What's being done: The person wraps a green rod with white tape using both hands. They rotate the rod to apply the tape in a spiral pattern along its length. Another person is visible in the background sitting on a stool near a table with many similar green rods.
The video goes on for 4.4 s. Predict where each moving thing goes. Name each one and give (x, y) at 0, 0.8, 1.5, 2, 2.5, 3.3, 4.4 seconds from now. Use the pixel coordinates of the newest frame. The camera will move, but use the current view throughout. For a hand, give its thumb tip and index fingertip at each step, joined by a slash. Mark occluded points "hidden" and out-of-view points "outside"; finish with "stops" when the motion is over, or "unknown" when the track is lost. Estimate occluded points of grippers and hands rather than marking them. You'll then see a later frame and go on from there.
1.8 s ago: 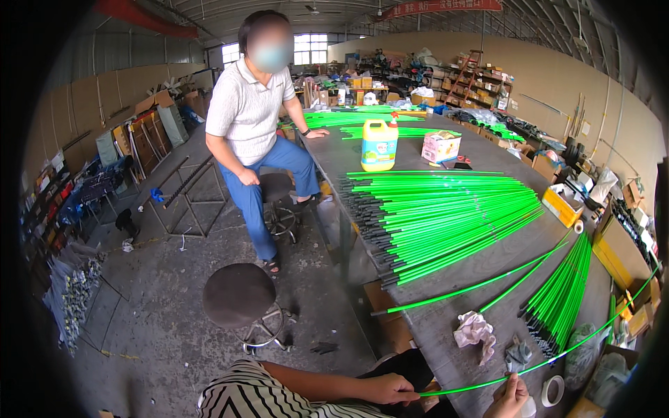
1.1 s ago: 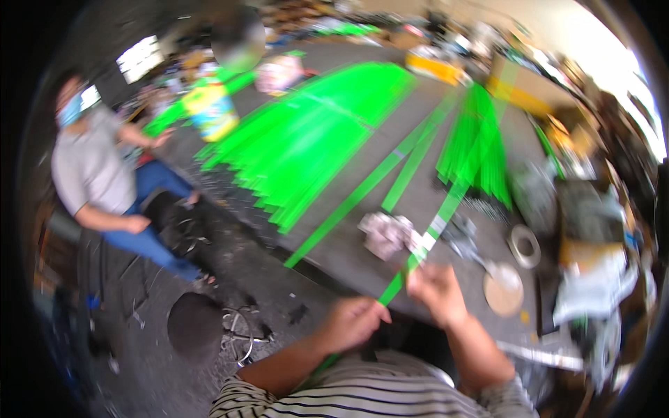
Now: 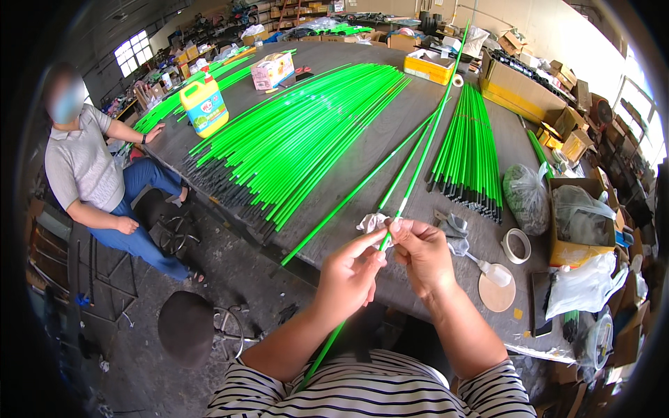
long green rod with black tip: (402, 207) (398, 207) (403, 224) (412, 221) (397, 220) (412, 225) (397, 155)
left hand: (383, 257)/(386, 233) (384, 249)/(383, 227) (391, 264)/(392, 244) (391, 269)/(391, 250) (382, 262)/(379, 246) (388, 271)/(395, 259) (299, 234)/(295, 229)
right hand: (398, 221)/(389, 225) (396, 222)/(392, 230) (399, 250)/(396, 263) (412, 230)/(407, 241) (385, 271)/(385, 282) (395, 270)/(399, 284) (417, 268)/(422, 258)

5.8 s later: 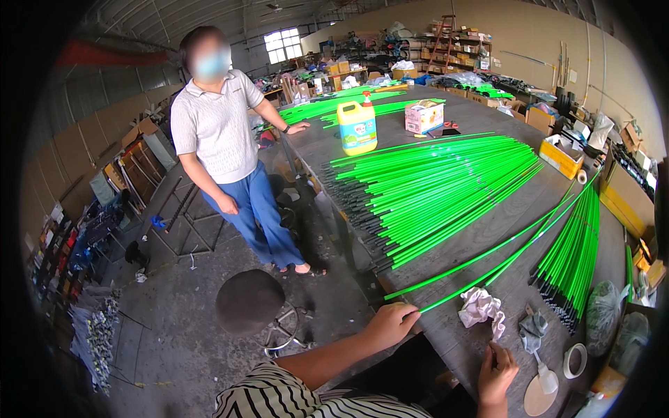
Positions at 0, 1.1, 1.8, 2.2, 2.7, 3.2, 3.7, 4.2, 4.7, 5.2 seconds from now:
long green rod with black tip: (526, 248) (529, 251) (529, 252) (530, 252) (558, 281) (557, 313) (552, 317) (555, 318) (559, 326) (554, 314)
left hand: (419, 314)/(416, 311) (418, 319)/(416, 315) (419, 320)/(417, 317) (419, 322)/(417, 319) (422, 354)/(426, 355) (423, 368)/(425, 371) (422, 371)/(425, 375) (425, 371)/(427, 375) (427, 373)/(428, 375) (410, 374)/(410, 380)
right hand: (491, 350)/(493, 345) (494, 349)/(495, 345) (494, 349)/(495, 345) (493, 349)/(494, 346) (496, 342)/(493, 348) (504, 346)/(499, 355) (503, 346)/(499, 347) (505, 348)/(502, 348) (505, 353)/(499, 362) (495, 345)/(487, 360)

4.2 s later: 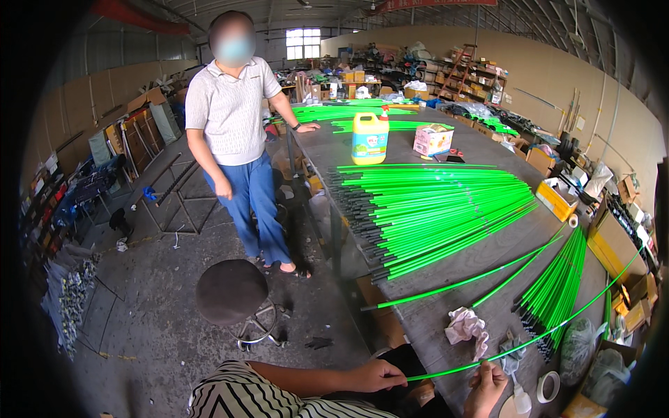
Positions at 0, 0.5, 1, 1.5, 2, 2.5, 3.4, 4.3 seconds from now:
long green rod with black tip: (533, 341) (537, 349) (534, 337) (533, 333) (529, 334) (528, 333) (504, 343) (502, 344)
left hand: (405, 381)/(405, 385) (406, 383)/(406, 385) (390, 382)/(389, 388) (405, 382)/(404, 388) unknown
right hand: (483, 365)/(480, 364) (482, 370)/(476, 378) (475, 360)/(466, 374) (463, 362)/(458, 379) (462, 362)/(457, 379) (462, 361)/(457, 377) (451, 363)/(444, 377) (450, 365)/(441, 372)

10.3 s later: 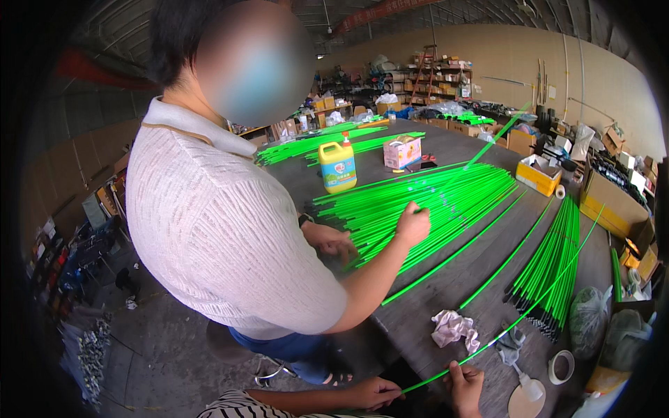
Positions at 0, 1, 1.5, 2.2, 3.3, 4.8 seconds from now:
long green rod with black tip: (499, 336) (492, 334) (494, 333) (495, 338) (495, 331) (490, 296)
left hand: (400, 393)/(403, 399) (403, 391)/(407, 398) (410, 390)/(409, 398) (411, 391)/(412, 400) (402, 392)/(404, 401) (404, 360)/(406, 370)
right hand: (454, 362)/(447, 374) (448, 361)/(439, 374) (454, 359)/(447, 379) (454, 362)/(445, 376) (444, 365)/(436, 373) (457, 320)/(449, 334)

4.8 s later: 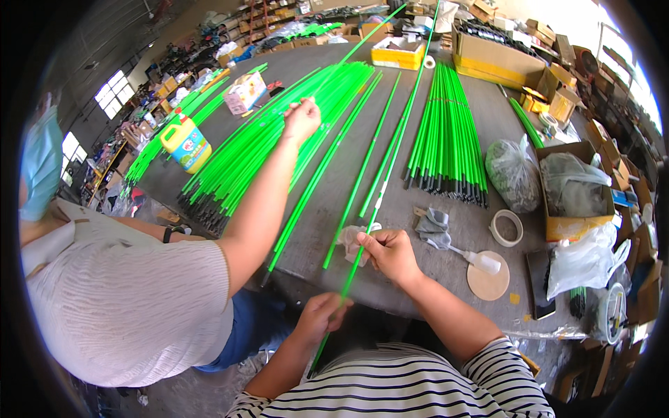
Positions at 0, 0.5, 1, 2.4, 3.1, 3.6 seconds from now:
long green rod with black tip: (380, 196) (361, 180) (362, 182) (520, 117) (528, 150) (531, 166)
long green rod with black tip: (368, 157) (368, 157) (368, 157) (368, 157) (368, 157) (350, 154)
small metal blade: hidden (348, 206) hidden hidden hidden (412, 267)
left hand: (338, 298)/(347, 305) (330, 293)/(335, 297) (334, 296)/(334, 301) (393, 310)/(396, 305) (334, 258)/(324, 243) (325, 247)/(319, 253)
right hand: (360, 236)/(362, 252) (360, 192)/(351, 214) (360, 193)/(352, 213) (506, 203)/(503, 213) (532, 217)/(543, 207) (414, 275)/(420, 263)

